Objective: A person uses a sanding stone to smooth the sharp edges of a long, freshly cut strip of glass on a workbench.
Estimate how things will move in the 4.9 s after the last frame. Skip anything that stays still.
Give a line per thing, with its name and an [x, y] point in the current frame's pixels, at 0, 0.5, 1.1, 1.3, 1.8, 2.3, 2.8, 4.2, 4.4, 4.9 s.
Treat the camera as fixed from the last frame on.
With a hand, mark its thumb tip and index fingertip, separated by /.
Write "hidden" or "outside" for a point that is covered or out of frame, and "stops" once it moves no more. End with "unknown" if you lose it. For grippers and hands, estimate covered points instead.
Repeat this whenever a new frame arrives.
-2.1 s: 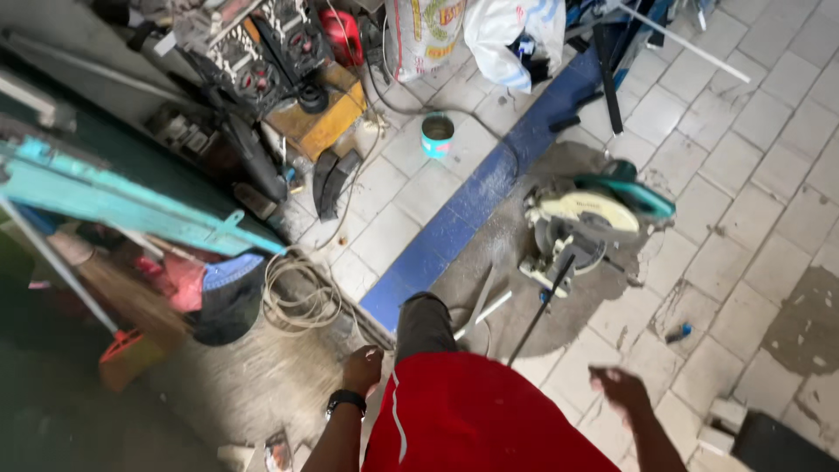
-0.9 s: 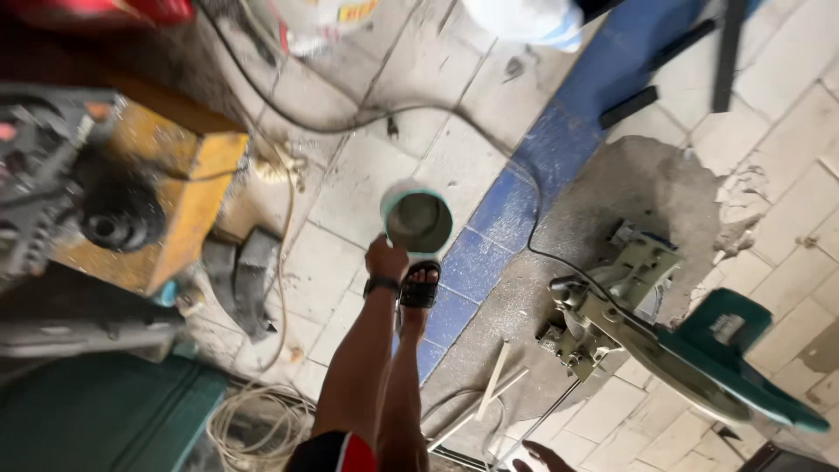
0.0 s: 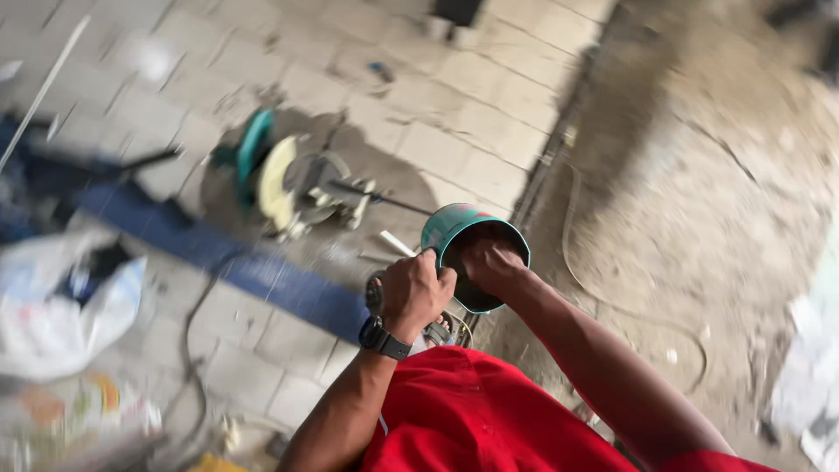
turquoise can: [475, 254] outside outside outside outside outside outside hidden hidden hidden
left hand: [439, 281]/[430, 284] [766, 267]/[737, 268] outside outside outside outside outside outside outside outside
right hand: [469, 269]/[472, 270] [654, 312]/[657, 305] outside outside outside outside outside outside outside outside

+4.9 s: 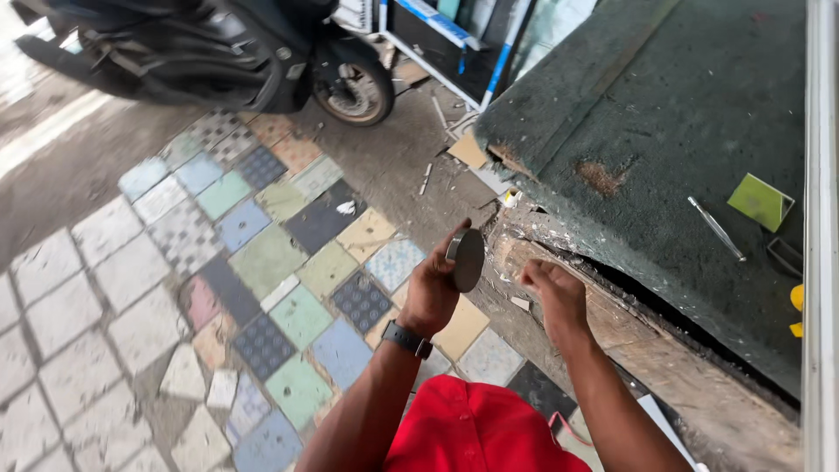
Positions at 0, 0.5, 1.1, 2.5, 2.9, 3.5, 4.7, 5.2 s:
round grey sanding stone: [467, 260] [518, 127] [611, 70] [698, 6] outside outside [695, 35] [695, 1]
long glass strip: [613, 72] [613, 72] [613, 72] hidden hidden [646, 108] hidden hidden
left hand: [451, 283]/[468, 235] [511, 113]/[531, 111] [605, 64]/[615, 78] [690, 19]/[710, 9] [695, 6]/outside [705, 3]/[718, 3] [686, 34]/[701, 38] [698, 12]/[708, 5]
right hand: [526, 277]/[527, 287] [527, 199]/[522, 209] [551, 184]/[551, 193] unknown

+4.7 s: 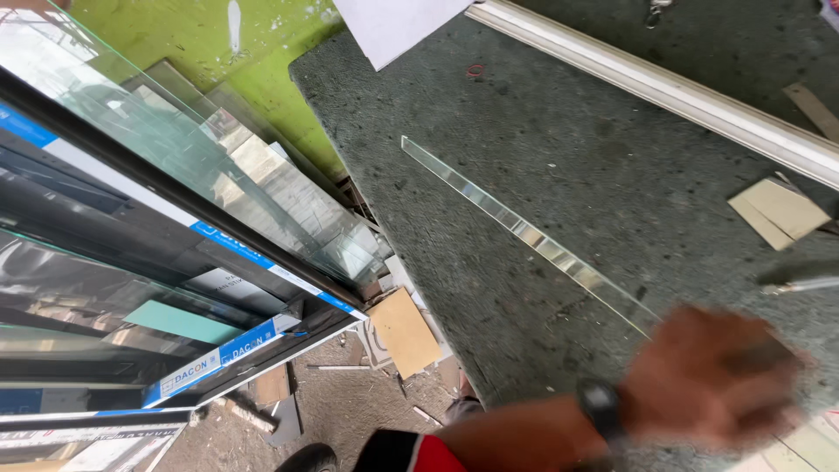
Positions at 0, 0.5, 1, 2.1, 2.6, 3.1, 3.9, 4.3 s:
round grey sanding stone: [758, 370] [408, 131] [599, 251] [740, 398] [473, 167] [408, 132] [774, 458] outside
long glass strip: hidden hidden [633, 303] hidden hidden hidden [580, 297] [600, 330]
left hand: [768, 397]/[776, 370] [427, 136]/[422, 121] [624, 269]/[625, 233] [764, 441]/[781, 395] [490, 180]/[490, 161] [420, 136]/[416, 127] outside/[810, 445] outside

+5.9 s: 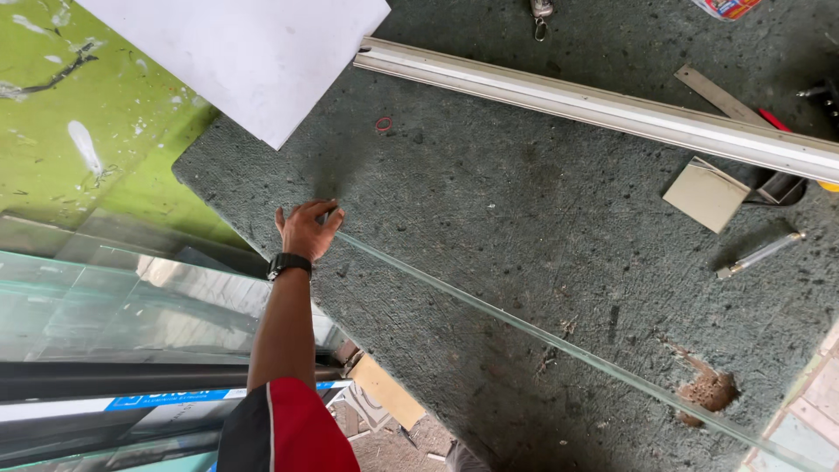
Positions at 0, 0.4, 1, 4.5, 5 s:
round grey sanding stone: [326, 215] [351, 235] outside [325, 211] [426, 300]
left hand: [347, 221]/[339, 212] [372, 238]/[366, 228] outside [347, 209]/[341, 203] [448, 306]/[431, 279]

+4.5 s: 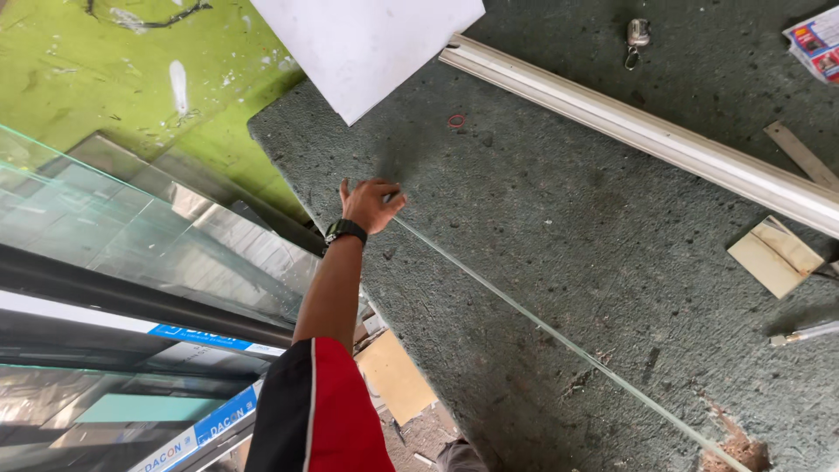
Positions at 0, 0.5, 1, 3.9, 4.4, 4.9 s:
round grey sanding stone: [388, 197] [478, 306] outside outside outside outside
long glass strip: hidden hidden [525, 351] [486, 340] [504, 353] [509, 359]
left hand: [410, 200]/[403, 192] [500, 317]/[487, 287] outside outside outside outside

